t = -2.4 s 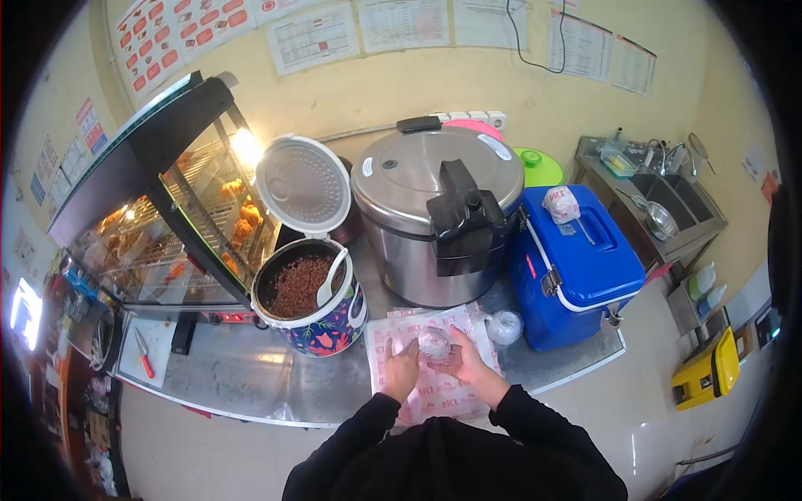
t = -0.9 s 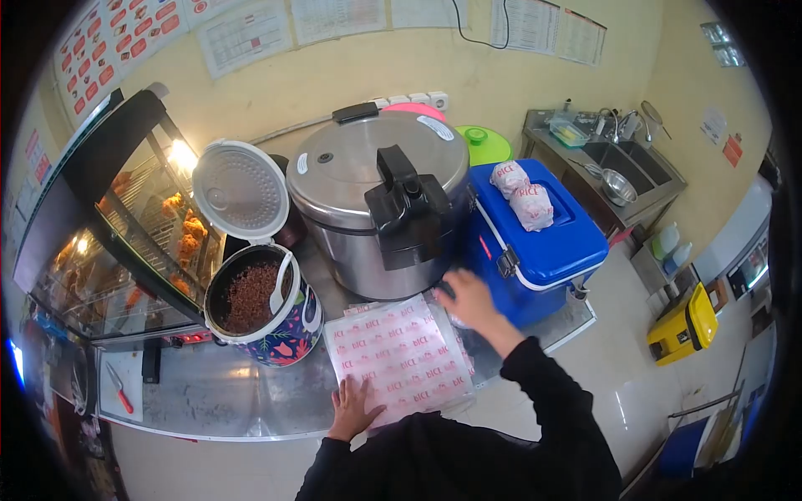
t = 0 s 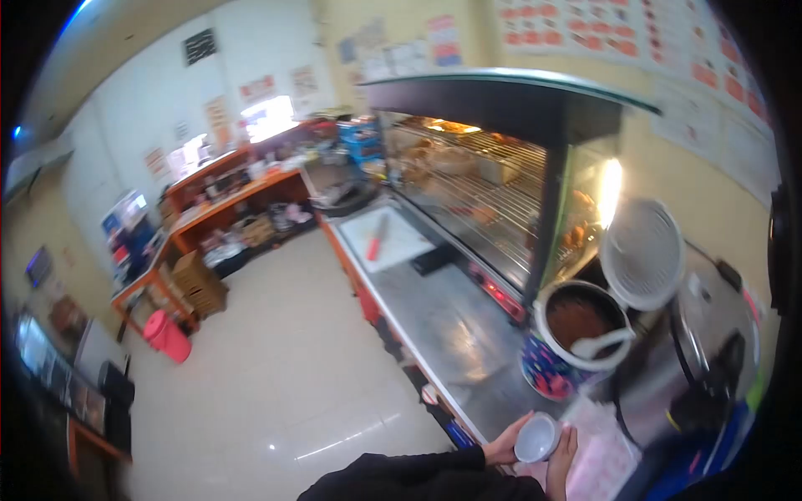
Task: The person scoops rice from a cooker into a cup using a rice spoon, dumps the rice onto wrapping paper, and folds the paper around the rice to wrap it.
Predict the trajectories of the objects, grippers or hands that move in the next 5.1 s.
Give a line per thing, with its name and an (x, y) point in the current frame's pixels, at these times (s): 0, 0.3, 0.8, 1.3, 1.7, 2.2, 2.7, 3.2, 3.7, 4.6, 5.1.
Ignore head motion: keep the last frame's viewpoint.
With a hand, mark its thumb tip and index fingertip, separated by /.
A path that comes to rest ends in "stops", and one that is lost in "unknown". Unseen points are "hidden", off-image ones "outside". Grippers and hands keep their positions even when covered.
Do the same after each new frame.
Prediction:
white rice spoon: (599, 343) (598, 344) (598, 343) (576, 311) (584, 334) (592, 333) (614, 298) (590, 296) (588, 298) (601, 276) (603, 279)
small plastic cup: (536, 438) (467, 390) (478, 360) (497, 355) (510, 348) (515, 330) (597, 303) (583, 290) (578, 294) (581, 285) (586, 286)
left hand: (531, 412)/(549, 422) (448, 370)/(470, 378) (460, 336)/(486, 349) (482, 332)/(504, 344) (495, 328)/(516, 337) (496, 313)/(510, 312) (586, 277)/(601, 287) (569, 268)/(590, 275) (567, 272)/(584, 280) (570, 262)/(585, 273) (576, 261)/(591, 273)
right hand: (563, 430)/(566, 423) (590, 357)/(597, 345) (607, 332)/(606, 336) (586, 304)/(586, 305) (592, 322)/(591, 325) (597, 328)/(593, 325) (619, 290)/(620, 293) (604, 288)/(601, 284) (601, 290)/(597, 286) (622, 272)/(616, 264) (625, 276)/(618, 268)

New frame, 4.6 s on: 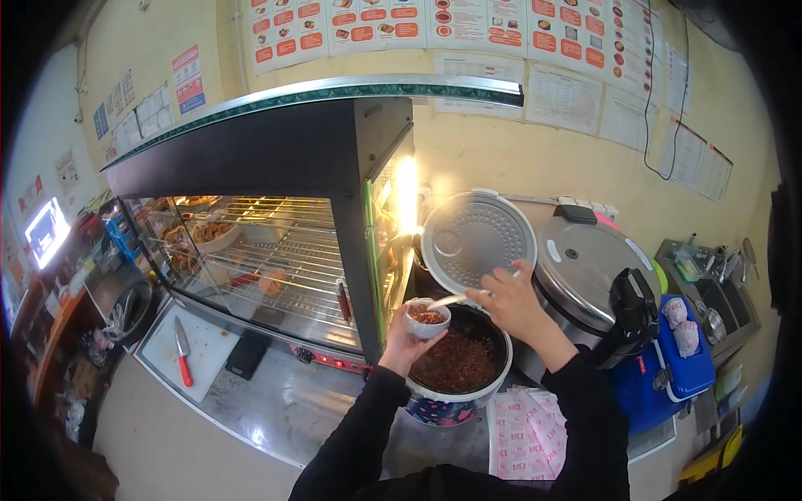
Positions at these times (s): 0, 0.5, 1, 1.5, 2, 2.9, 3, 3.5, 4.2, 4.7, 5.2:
white rice spoon: (449, 301) (452, 301) (460, 293) (447, 324) (472, 318) (442, 376) (445, 374) (468, 305) (448, 328) (457, 309) (444, 351)
small plastic cup: (427, 318) (438, 321) (432, 321) (427, 309) (432, 310) (394, 362) (395, 360) (430, 332) (435, 334) (422, 336) (391, 362)
left hand: (404, 303)/(425, 303) (413, 304)/(436, 303) (411, 307)/(431, 305) (386, 301)/(425, 294) (385, 304)/(427, 297) (359, 355)/(391, 342) (361, 352)/(392, 339) (408, 321)/(423, 314) (412, 318)/(436, 308) (398, 328)/(418, 317) (361, 355)/(390, 343)
right hand: (486, 300)/(474, 295) (489, 301)/(477, 296) (490, 293)/(481, 289) (479, 328)/(469, 320) (496, 315)/(490, 312) (449, 373)/(443, 371) (455, 373)/(450, 369) (489, 312)/(486, 303) (464, 332)/(471, 349) (472, 310)/(475, 318) (460, 347)/(461, 346)

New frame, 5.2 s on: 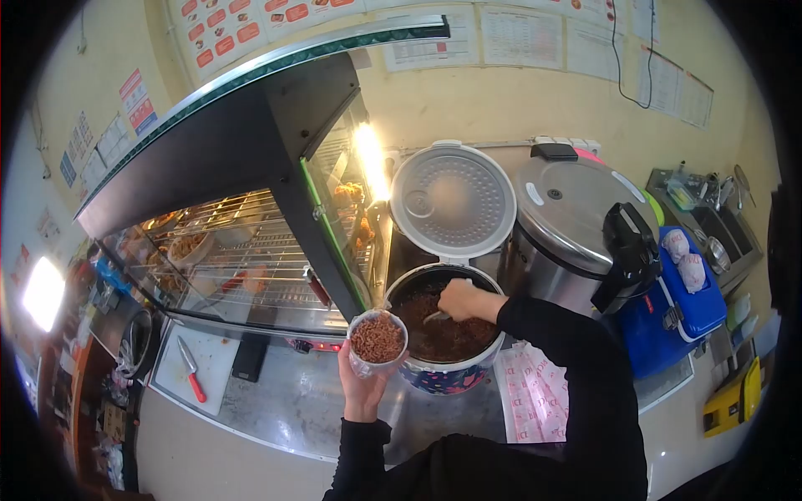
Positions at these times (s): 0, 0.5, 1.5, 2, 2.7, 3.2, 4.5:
white rice spoon: (437, 317) (435, 343) (448, 342) (456, 315) (441, 265) (422, 292) (419, 347)
small plastic cup: (377, 342) (371, 350) (378, 341) (390, 327) (412, 309) (415, 311) (365, 352)
left hand: (344, 340)/(373, 322) (338, 349)/(366, 331) (348, 338)/(374, 321) (362, 324)/(381, 307) (386, 309)/(402, 290) (387, 302)/(411, 286) (335, 350)/(362, 333)
right hand: (452, 311)/(454, 309) (450, 342)/(441, 340) (463, 337)/(454, 332) (474, 312)/(468, 308) (463, 271)/(474, 282) (441, 294)/(450, 303) (436, 346)/(434, 347)

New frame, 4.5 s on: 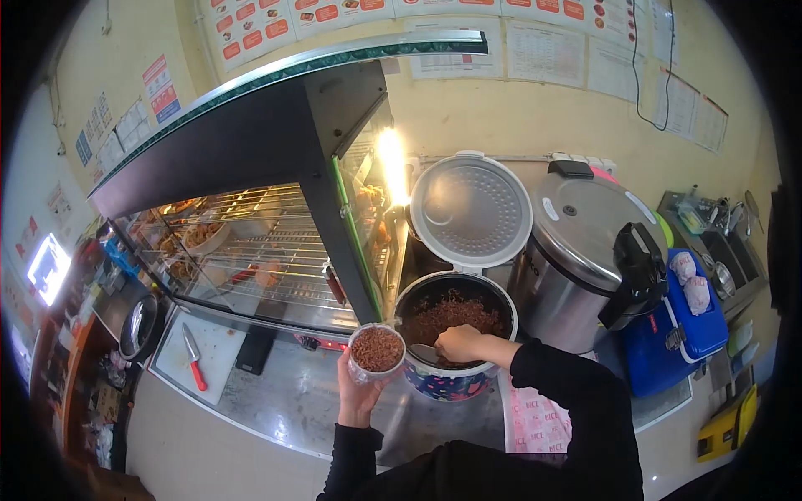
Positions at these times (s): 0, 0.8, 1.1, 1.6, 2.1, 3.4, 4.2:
white rice spoon: (427, 352) (459, 320) (455, 300) (445, 315) (432, 316) (457, 328) (457, 328)
small plastic cup: (376, 352) (385, 348) (418, 335) (436, 343) (402, 340) (639, 417) (605, 394)
pink-printed rice wrapping paper: (539, 417) (539, 417) (539, 417) (539, 417) (539, 417) (567, 410) (560, 413)
left hand: (347, 348)/(374, 333) (359, 343)/(385, 329) (393, 324)/(418, 314) (409, 325)/(436, 317) (372, 329)/(402, 316) (593, 395)/(588, 389) (546, 431)/(535, 422)
right hand: (445, 352)/(442, 352) (474, 319)/(473, 324) (484, 307)/(468, 293) (470, 312)/(475, 321) (453, 311)/(463, 318) (652, 414)/(637, 405) (615, 386)/(601, 380)

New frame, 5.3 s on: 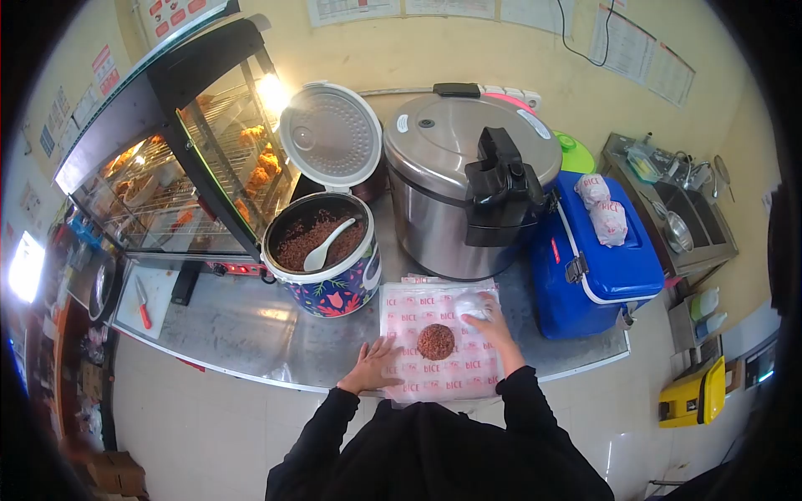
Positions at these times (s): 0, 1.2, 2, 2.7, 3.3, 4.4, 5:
small plastic cup: (472, 307) (518, 301) stops
pink-printed rice wrapping paper: (437, 342) (441, 344) (442, 365) (445, 342) (433, 335) (441, 322) (484, 319)
left hand: (400, 383)/(401, 349) (436, 324)/(435, 319) (441, 372)/(441, 349) (439, 331)/(446, 306) (407, 345)/(405, 323) (427, 342)/(425, 330) (474, 339)/(486, 309)
right hand: (463, 319)/(479, 293) (480, 321)/(482, 302) (481, 378)/(475, 381) (453, 357)/(440, 337) (464, 341)/(458, 333) (447, 323)/(440, 317) (514, 303)/(486, 300)

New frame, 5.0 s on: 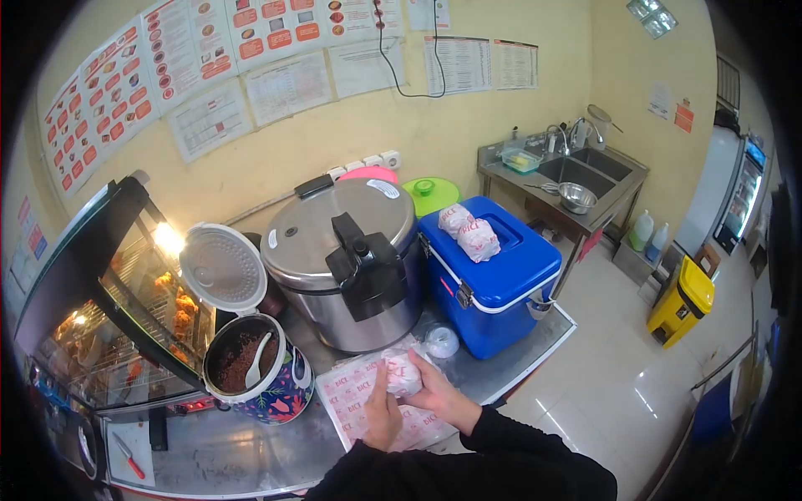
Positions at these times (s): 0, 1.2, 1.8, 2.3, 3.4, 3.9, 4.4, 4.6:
white rice spoon: (257, 361) (257, 361) (257, 361) (257, 361) (238, 343) (249, 364) (263, 378) (242, 371)
small plastic cup: (441, 342) (441, 342) (435, 341) (373, 391) (227, 426) stops
pink-printed rice wrapping paper: (401, 373) (499, 260) stops
left hand: (392, 394)/(388, 366) (395, 415)/(383, 399) (365, 439)/(347, 421) (329, 428)/(324, 412) (206, 432)/(220, 418) (204, 425)/(219, 412) stops
right hand: (411, 351)/(389, 358) (490, 255)/(498, 251) (437, 344)/(432, 334) (386, 370)/(378, 370) (243, 338)/(248, 336) (250, 355)/(253, 356) (262, 376)/(261, 377) (241, 368)/(239, 366)

